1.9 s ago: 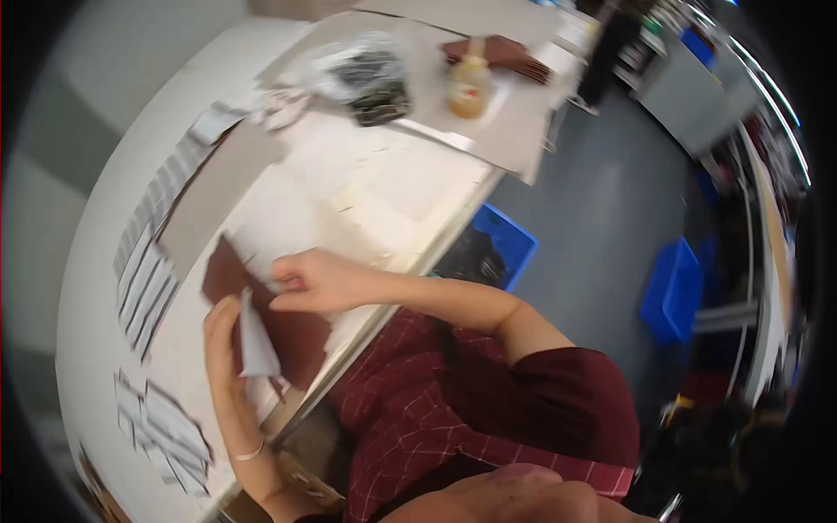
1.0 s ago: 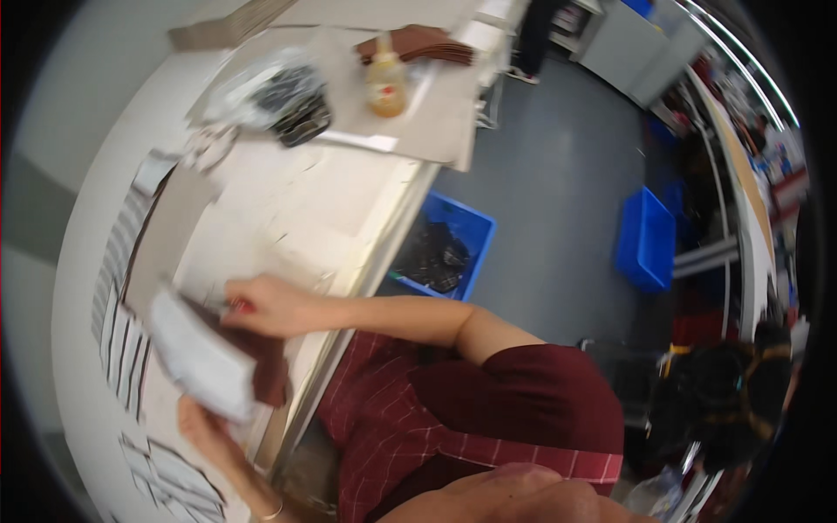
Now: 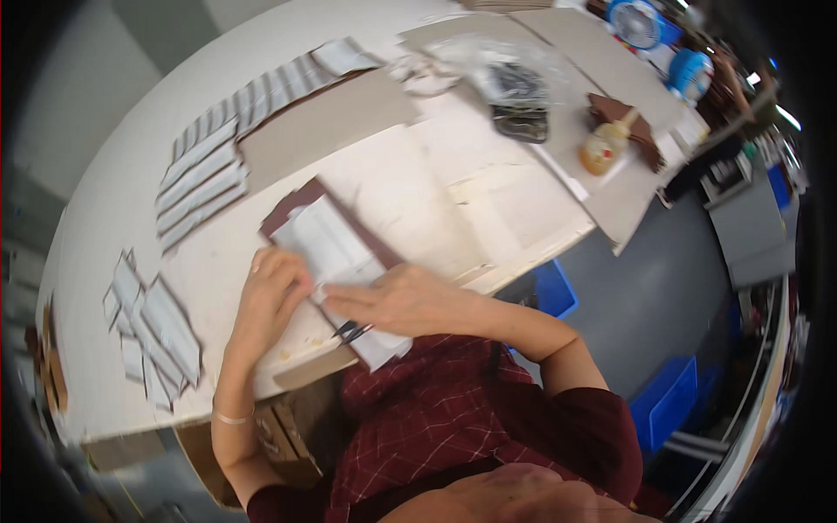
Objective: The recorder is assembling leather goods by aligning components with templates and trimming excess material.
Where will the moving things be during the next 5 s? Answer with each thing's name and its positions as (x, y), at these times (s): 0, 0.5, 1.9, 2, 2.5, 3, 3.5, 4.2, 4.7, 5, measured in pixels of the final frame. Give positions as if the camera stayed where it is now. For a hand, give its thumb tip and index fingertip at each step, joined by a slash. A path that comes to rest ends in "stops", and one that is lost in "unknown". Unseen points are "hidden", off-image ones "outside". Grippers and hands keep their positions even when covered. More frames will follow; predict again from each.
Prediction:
red-handled thread snips: (352, 331) (345, 322) (374, 321) (374, 321) (374, 321) (374, 324) (375, 323) (399, 295) (341, 234) (338, 240)
left hand: (307, 286)/(301, 280) (308, 285)/(305, 281) (320, 278)/(313, 275) (318, 278)/(309, 276) (316, 277)/(308, 275) (318, 278)/(310, 277) (311, 286)/(301, 282) (325, 292)/(315, 282) (315, 270)/(308, 268) (314, 268)/(310, 266)
right hand: (369, 315)/(336, 300) (362, 313)/(334, 291) (383, 301)/(346, 294) (383, 302)/(346, 295) (379, 306)/(345, 296) (382, 304)/(347, 294) (383, 307)/(347, 297) (401, 291)/(355, 282) (336, 252)/(354, 229) (333, 260)/(348, 242)

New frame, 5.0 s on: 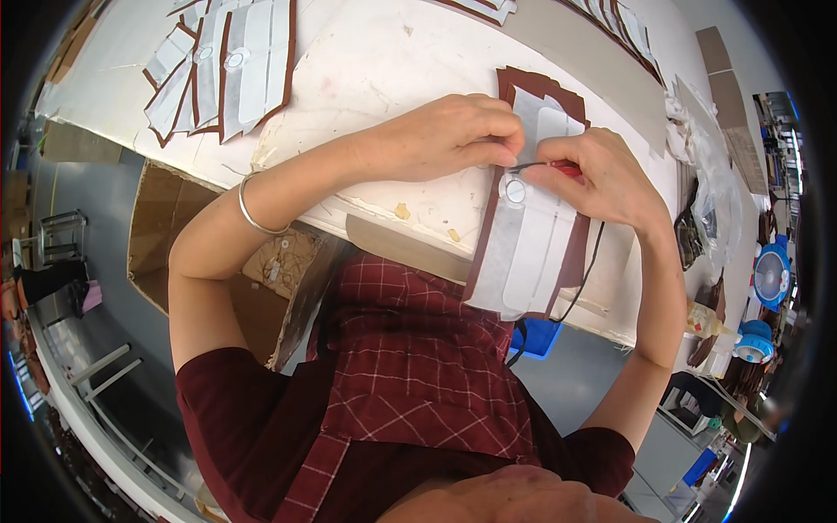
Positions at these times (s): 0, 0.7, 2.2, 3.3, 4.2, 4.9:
red-handled thread snips: (549, 167) (558, 172) (554, 271) (607, 215) (568, 214) (505, 302)
brown leather panel with white backing: (532, 203) (533, 201) (296, 86) (259, 61) stops
brown leather panel with white backing: hidden hidden (533, 183) (533, 183) (516, 203) (531, 171)
left hand: (512, 165)/(501, 155) (514, 162)/(498, 153) (265, 77)/(245, 101) (564, 195)/(542, 182) (569, 190)/(552, 191) (544, 243)/(504, 219)
right hand: (531, 177)/(550, 176) (537, 183)/(568, 182) (571, 242)/(550, 257) (597, 217)/(601, 221) (564, 215)/(571, 225) (497, 302)/(524, 272)

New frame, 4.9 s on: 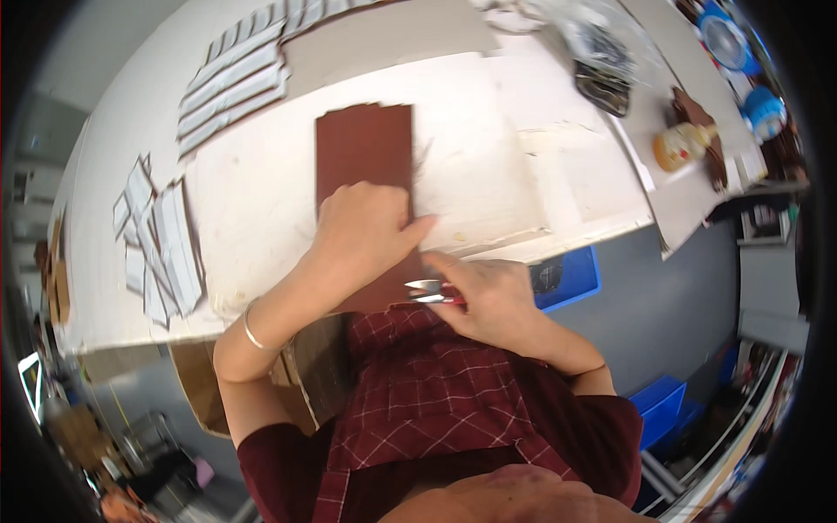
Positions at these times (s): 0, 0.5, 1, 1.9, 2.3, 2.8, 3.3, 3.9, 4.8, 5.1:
red-handled thread snips: (435, 293) (428, 221) (419, 177) (399, 261) stops
brown leather panel with white backing: (366, 183) (340, 189) (276, 200) (383, 201) stops
left hand: (435, 222)/(387, 230) (361, 185)/(346, 214) (298, 132)/(301, 132) (347, 208)/(343, 199) (346, 198)/(342, 192) (347, 227)/(342, 221) (346, 208)/(342, 202) (351, 205)/(343, 203) (348, 205)/(343, 200) (341, 202)/(335, 198)
right hand: (431, 297)/(431, 259) (408, 235)/(440, 225) (399, 198)/(425, 193) (418, 248)/(420, 241) stops

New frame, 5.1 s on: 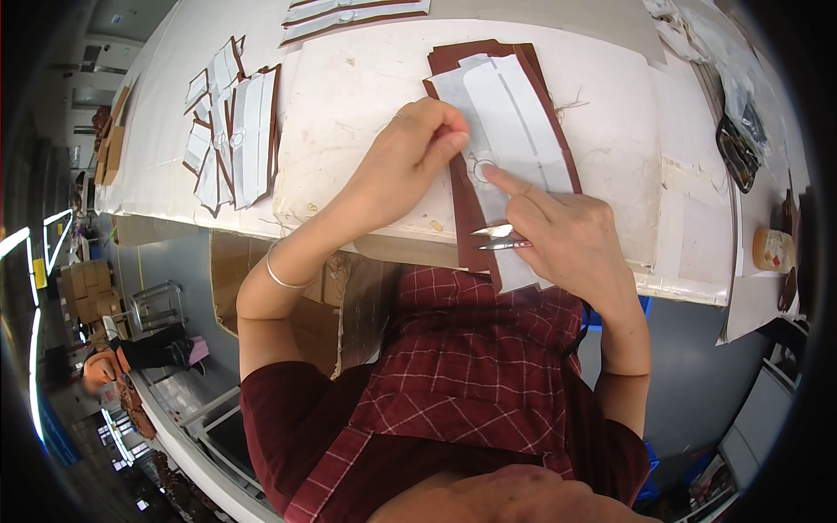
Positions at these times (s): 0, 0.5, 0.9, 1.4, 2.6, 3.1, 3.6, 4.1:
red-handled thread snips: (502, 238) (503, 237) (503, 238) (507, 234) (523, 145) (524, 145) (607, 178) (652, 213)
brown leather panel with white backing: (509, 167) (507, 167) (509, 165) (508, 166) (501, 175) (499, 173) (505, 173) (424, 134)
left hand: (463, 146)/(458, 140) (465, 150)/(462, 137) (423, 166)/(418, 151) (456, 156)/(452, 147) (478, 151)/(466, 140) (470, 149)/(459, 135) (326, 166)/(327, 151) (467, 150)/(471, 158)
right hand: (520, 231)/(534, 225) (519, 231)/(533, 225) (520, 230)/(536, 226) (521, 228)/(536, 221) (506, 162)/(546, 153) (504, 158)/(544, 157) (567, 199)/(610, 198) (573, 197)/(629, 214)

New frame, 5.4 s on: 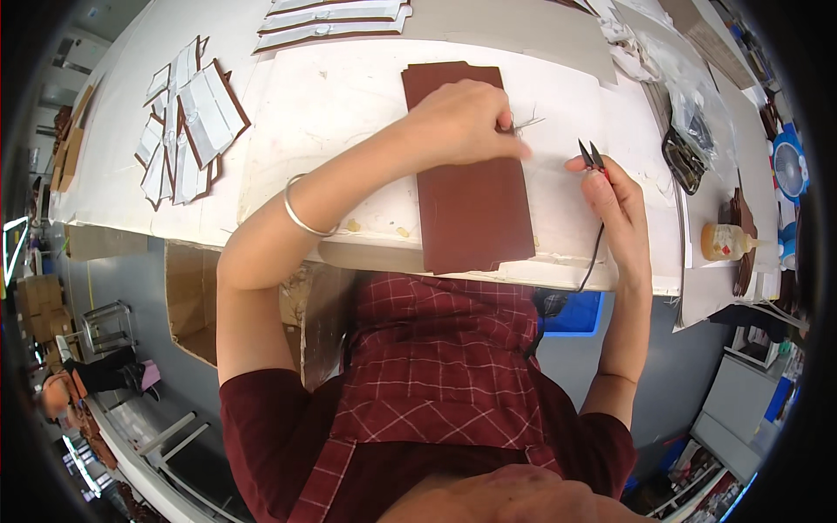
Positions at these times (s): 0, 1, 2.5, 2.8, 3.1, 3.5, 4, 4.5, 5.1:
red-handled thread snips: (594, 161) (559, 146) (552, 248) (556, 259) (572, 282) (563, 272) (515, 277) (529, 187) (590, 186)
brown leather panel with white backing: (471, 177) (467, 185) (471, 173) (471, 173) (471, 173) (471, 173) (466, 156) (484, 147) (501, 171)
left hand: (513, 147)/(494, 126) (516, 162)/(503, 152) (517, 111)/(510, 122) (343, 129)/(334, 129) (401, 183)/(392, 195) (521, 202)/(473, 200) (495, 203)/(454, 198) (475, 155)/(450, 175) (429, 182)/(421, 199)
right hand: (574, 180)/(573, 171) (529, 153)/(533, 144) (544, 251)/(535, 233) (540, 258)/(528, 239) (542, 286)/(525, 242) (534, 288)/(508, 244) (487, 278)/(475, 230) (497, 188)/(522, 186) (571, 174)/(577, 175)

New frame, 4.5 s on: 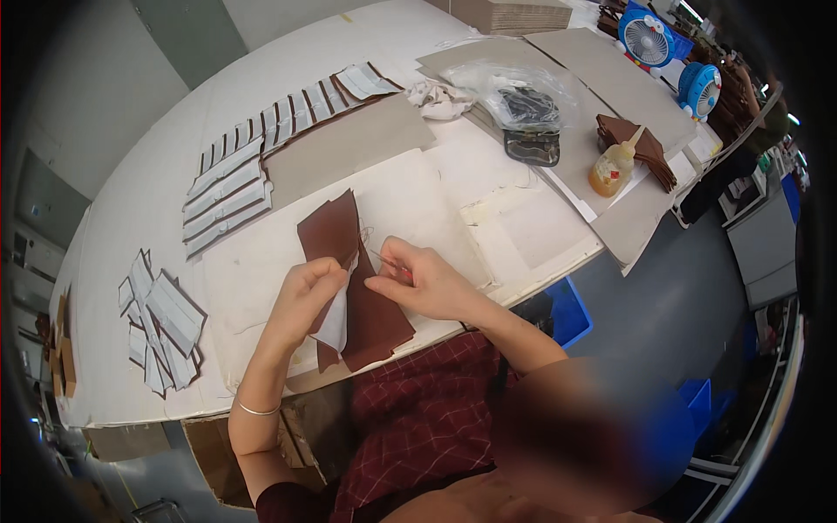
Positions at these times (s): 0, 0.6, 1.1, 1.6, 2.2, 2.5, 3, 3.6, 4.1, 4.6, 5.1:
red-handled thread snips: (395, 269) (444, 234) (407, 330) (394, 338) (394, 339) (394, 340) (394, 342) (394, 342) (395, 341) (414, 298) (361, 266)
brown leather panel with white backing: (332, 268) (351, 276) (358, 296) (355, 296) (355, 299) (355, 298) (355, 298) (355, 296) (357, 296) (352, 300) (349, 304)
left hand: (344, 272)/(334, 295) (322, 307)/(326, 320) (318, 294)/(319, 281) (340, 298)/(332, 294) (340, 305)/(337, 298) (339, 296)/(334, 293) (344, 295)/(335, 292) (320, 274)/(313, 272) (282, 306)/(271, 306) (333, 305)/(326, 296) (333, 291)/(326, 287)
right hand: (371, 285)/(391, 272) (424, 238)/(431, 234) (413, 307)/(367, 303) (409, 313)/(360, 311) (396, 318)/(362, 313) (397, 317)/(362, 313) (396, 320)/(363, 315) (407, 315)/(361, 315) (400, 319)/(363, 314) (395, 319)/(372, 302) (354, 280)/(374, 261)

